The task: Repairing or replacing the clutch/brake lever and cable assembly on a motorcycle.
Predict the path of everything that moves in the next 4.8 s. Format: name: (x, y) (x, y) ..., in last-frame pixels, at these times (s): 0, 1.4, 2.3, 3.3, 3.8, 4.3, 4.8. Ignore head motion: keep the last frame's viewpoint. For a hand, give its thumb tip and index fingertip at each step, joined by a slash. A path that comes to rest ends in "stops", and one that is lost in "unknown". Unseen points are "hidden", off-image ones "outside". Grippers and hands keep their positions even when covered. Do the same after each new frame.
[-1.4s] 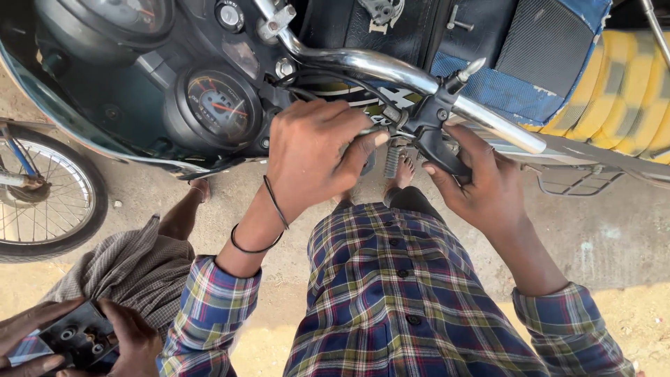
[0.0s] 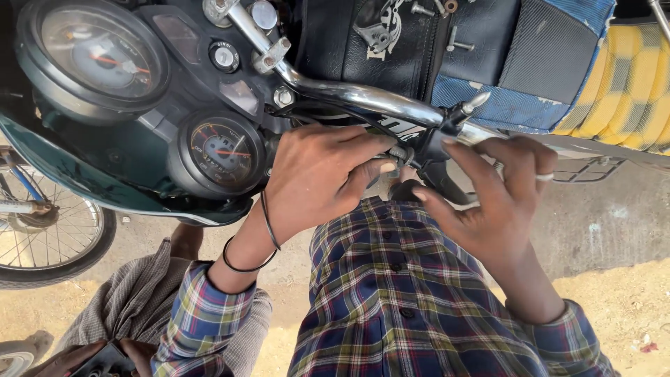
black clutch lever: (448, 186) (441, 177) hidden (460, 205) (465, 212) (539, 208) hidden
clutch cable with metal end: (385, 158) (396, 152) (397, 172) (400, 172) (409, 171) (420, 166) (410, 169)
metal cable adjuster barrel: (401, 153) (411, 149) (404, 172) (407, 175) (407, 175) (421, 166) hidden
left hand: (383, 166)/(389, 145) (391, 162)/(392, 137) (402, 184)/(366, 176) (396, 184)/(368, 179) (406, 182)/(377, 175) (413, 177)/(390, 162) (408, 180)/(385, 166)
right hand: (410, 187)/(440, 147) (406, 173)/(409, 142) (395, 207)/(407, 162) (427, 196)/(447, 158) (441, 201)/(473, 187) (411, 194)/(435, 137) (423, 169)/(412, 154)

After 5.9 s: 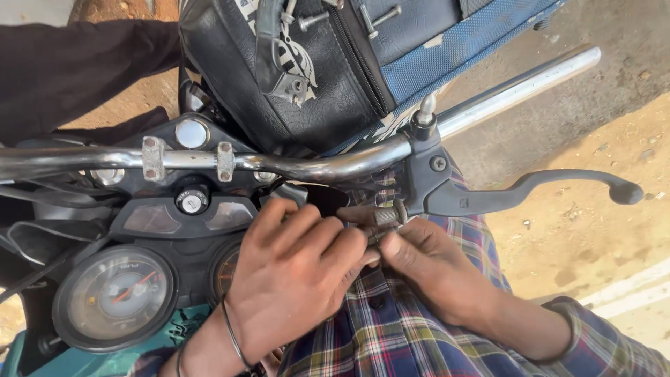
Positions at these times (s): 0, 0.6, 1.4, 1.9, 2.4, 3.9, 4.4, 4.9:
black clutch lever: (518, 194) (518, 194) (518, 194) (518, 194) (518, 194) hidden (406, 232) (447, 213)
clutch cable with metal end: (375, 238) (424, 232) (350, 251) (343, 254) (325, 245) (326, 244) (312, 255) (352, 259)
metal cable adjuster barrel: (389, 215) (416, 216) hidden hidden (360, 215) (360, 223) (351, 226) (355, 231)
left hand: (374, 258)/(346, 258) (402, 233)/(408, 196) (429, 203)/(414, 209) (422, 202)/(406, 210) (293, 311)/(263, 236) (300, 260)/(276, 257) (302, 268)/(275, 262) (341, 266)/(326, 271)
right hand: (390, 237)/(365, 246) (420, 253)/(398, 268) (396, 229)/(369, 240) (395, 223)/(366, 235) (346, 240)/(305, 230) (362, 244)/(344, 217) (369, 258)/(343, 221) (416, 230)/(417, 183)

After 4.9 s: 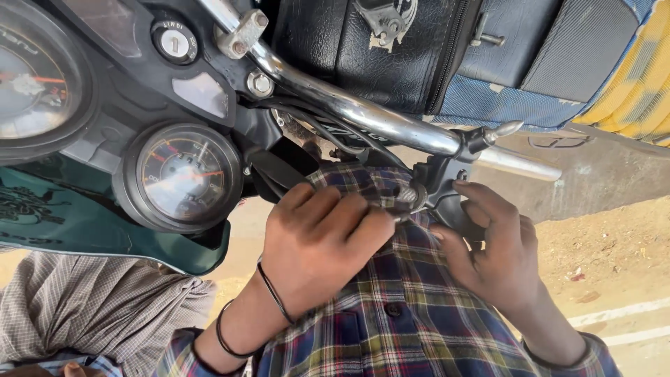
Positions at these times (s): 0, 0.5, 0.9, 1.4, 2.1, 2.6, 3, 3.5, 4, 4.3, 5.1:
black clutch lever: (463, 223) (461, 213) (456, 213) (461, 220) (478, 260) (479, 225) (479, 220) (476, 216) (466, 218) stops
metal cable adjuster barrel: (411, 196) (411, 196) (403, 179) (394, 192) (406, 187) (416, 180) (407, 175) (413, 182) (397, 178) (411, 172) (408, 177)
left hand: (379, 219)/(368, 215) (396, 229)/(387, 212) (401, 223)/(389, 206) (406, 233)/(385, 216) (407, 235)/(389, 219) (406, 233)/(384, 223) (407, 232)/(384, 221) (405, 226)/(381, 220) (405, 227)/(382, 215) (409, 225)/(386, 217) (409, 224)/(388, 214)
right hand: (432, 224)/(471, 183) (428, 216)/(465, 175) (418, 201)/(416, 168) (415, 229)/(447, 191) (411, 211)/(423, 159) (416, 195)/(437, 164) (406, 190)/(434, 164) (414, 184)/(409, 160) (416, 193)/(407, 158) (422, 200)/(425, 162) (437, 199)/(435, 169)

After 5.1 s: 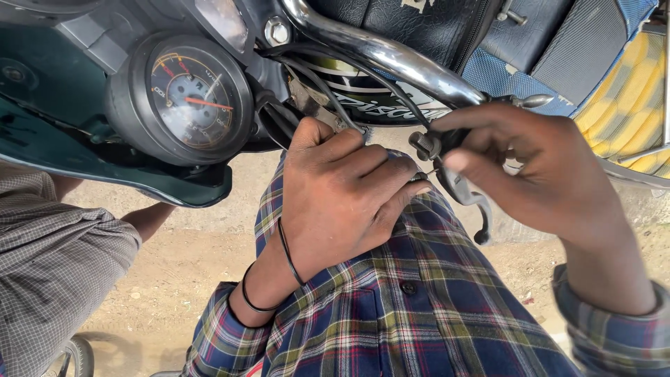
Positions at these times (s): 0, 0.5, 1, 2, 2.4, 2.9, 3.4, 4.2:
black clutch lever: (469, 197) (474, 188) (454, 210) (478, 218) (499, 226) (527, 238) (558, 251) hidden
clutch cable with metal end: (419, 177) (431, 170) (434, 179) (436, 172) (444, 172) (447, 173) (440, 181) (442, 177)
metal cable adjuster barrel: (424, 143) (444, 161) (444, 161) (444, 161) (443, 168) (442, 170) (438, 172) (449, 166)
right hand: (446, 171)/(446, 143) (453, 195)/(486, 192) (436, 215)/(473, 202) (460, 218)/(483, 191) (447, 192)/(434, 174) (442, 189)/(439, 178) (449, 186)/(430, 182) (453, 175)/(444, 158)

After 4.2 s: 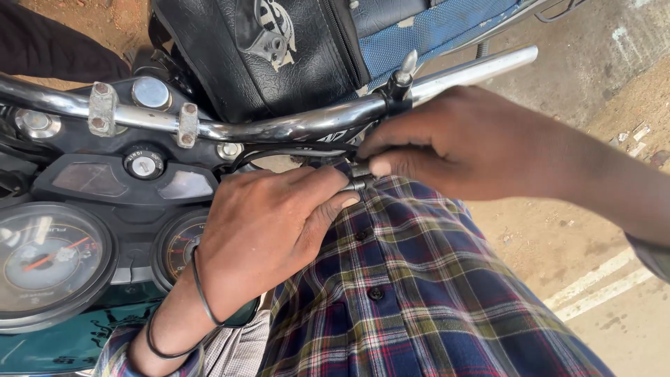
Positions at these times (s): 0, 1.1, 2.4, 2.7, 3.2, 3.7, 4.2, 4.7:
clutch cable with metal end: (356, 185) (385, 187) (376, 189) stops
metal cable adjuster barrel: (360, 169) (390, 169) (381, 167) (381, 160) (385, 180) (380, 168) (375, 162) (376, 162)
left hand: (350, 203)/(326, 202) (397, 166)/(368, 165) (379, 179)/(369, 158) (375, 163)/(352, 164) (374, 187)/(369, 166) (370, 170)/(350, 169) (348, 163)/(348, 163) (359, 167)/(342, 161)
right hand: (377, 167)/(368, 151) (412, 181)/(437, 145) stops

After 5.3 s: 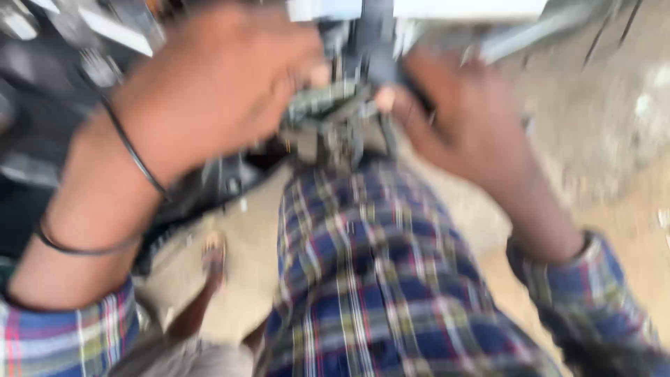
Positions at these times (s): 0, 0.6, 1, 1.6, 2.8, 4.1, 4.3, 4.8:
black clutch lever: (414, 92) (414, 77) (534, 111) hidden (429, 123) (430, 116) (426, 119) (432, 111)
clutch cable with metal end: (322, 98) (322, 98) (322, 98) (314, 117) (332, 116) (354, 114) (358, 114) (362, 114)
metal cable adjuster barrel: (339, 65) (341, 64) hidden hidden hidden hidden (343, 88) (343, 88)
left hand: (301, 68)/(307, 64) (300, 74)/(313, 45) (350, 115)/(316, 69) (361, 134)/(326, 116) (359, 129)/(337, 125) (362, 124)/(336, 116) (360, 122)/(334, 109) (353, 125)/(338, 114)
right hand: (375, 107)/(412, 89) (385, 97)/(414, 83) (386, 114)/(380, 65) (381, 128)/(358, 109) (417, 136)/(413, 115) (410, 131)/(409, 112) (410, 131)/(427, 124) (400, 125)/(429, 98)

